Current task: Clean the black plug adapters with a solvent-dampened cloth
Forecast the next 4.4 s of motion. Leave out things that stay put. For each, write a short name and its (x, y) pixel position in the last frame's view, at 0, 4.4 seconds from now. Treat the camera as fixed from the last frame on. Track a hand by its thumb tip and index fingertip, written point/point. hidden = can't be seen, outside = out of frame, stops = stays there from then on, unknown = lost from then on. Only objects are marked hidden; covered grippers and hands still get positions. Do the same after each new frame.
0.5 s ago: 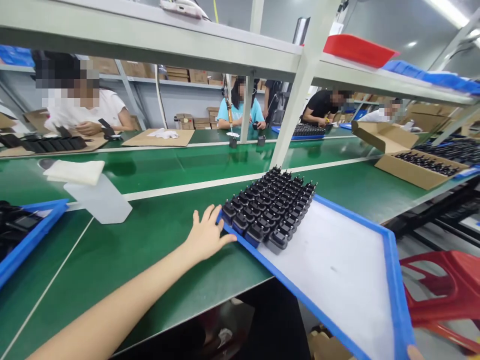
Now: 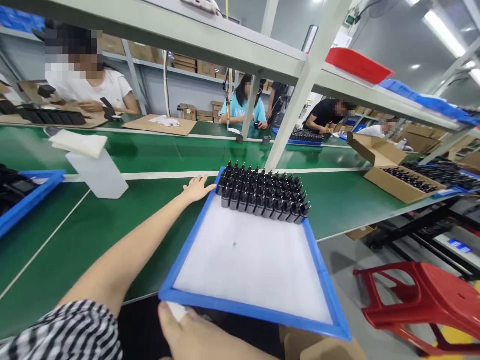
blue tray with rows of black adapters: (255, 245) (188, 175)
folded white cloth: (79, 143) (89, 145)
left hand: (217, 185)/(207, 177) (178, 198)/(191, 203)
right hand: outside/(170, 311) (72, 151)/(77, 145)

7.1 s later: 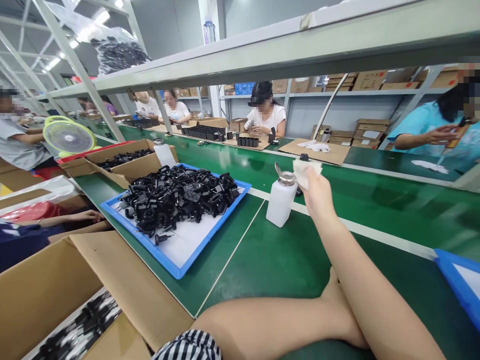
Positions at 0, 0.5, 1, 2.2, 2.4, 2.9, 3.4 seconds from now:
folded white cloth: (305, 172) (393, 225) (395, 220) (286, 240) (277, 240) (304, 239) (280, 245)
black adapter body: (243, 174) (243, 174) (335, 197) (277, 247) (269, 247) (285, 249) hidden
left hand: (376, 285)/(387, 295) (349, 247)/(348, 240) (335, 202)/(325, 188) (284, 258)/(280, 244) (280, 256)/(277, 245) (286, 259)/(282, 244) (280, 254)/(278, 246)
right hand: (309, 168)/(298, 166) (382, 220)/(384, 214) (392, 214)/(394, 213) (286, 243)/(277, 235) (284, 251)/(272, 233) (305, 238)/(294, 231) (285, 259)/(271, 240)

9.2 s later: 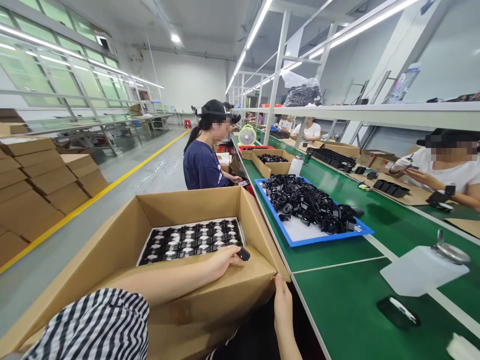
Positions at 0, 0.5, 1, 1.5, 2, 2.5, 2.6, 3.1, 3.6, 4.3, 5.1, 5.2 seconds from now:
black two-pin plug cap: (243, 254) (245, 265) (248, 271) (309, 281) (391, 331) (410, 308) (410, 309) (408, 307) (411, 305) (417, 312) stops
left hand: (240, 248)/(243, 252) (244, 257)/(244, 259) (249, 266)/(249, 265) (317, 276)/(312, 272) (398, 324)/(403, 327) (388, 293)/(397, 285) (396, 316)/(405, 301) (404, 318)/(411, 306) (405, 316)/(386, 303) unknown

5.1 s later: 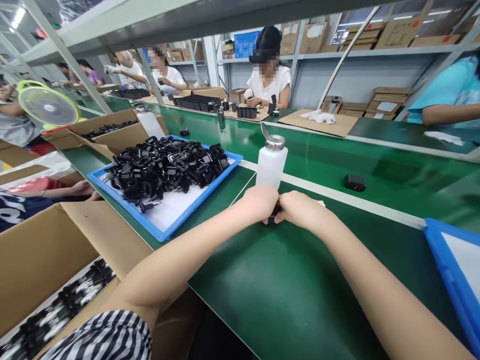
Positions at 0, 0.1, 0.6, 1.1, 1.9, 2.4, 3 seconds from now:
black adapter body: (273, 214) (273, 216) (272, 215) (271, 227) (272, 240) (274, 244) (277, 249)
black two-pin plug cap: (277, 207) (277, 208) (275, 209) (270, 222) (276, 237) (282, 240) (289, 243)
left hand: (268, 220)/(270, 212) (267, 220)/(269, 214) (266, 224)/(266, 211) (276, 242)/(277, 223) (272, 255)/(274, 239) (277, 259)/(275, 238) (284, 263)/(276, 245)
right hand: (279, 220)/(276, 216) (279, 220)/(277, 219) (301, 198)/(300, 195) unknown

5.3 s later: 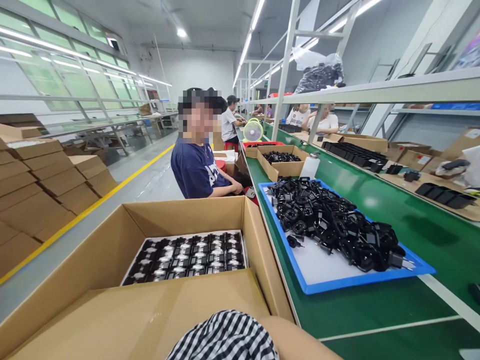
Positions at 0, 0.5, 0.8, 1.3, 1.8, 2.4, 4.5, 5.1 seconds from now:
black plug adapter: hidden hidden hidden hidden hidden hidden (349, 310) (361, 321)

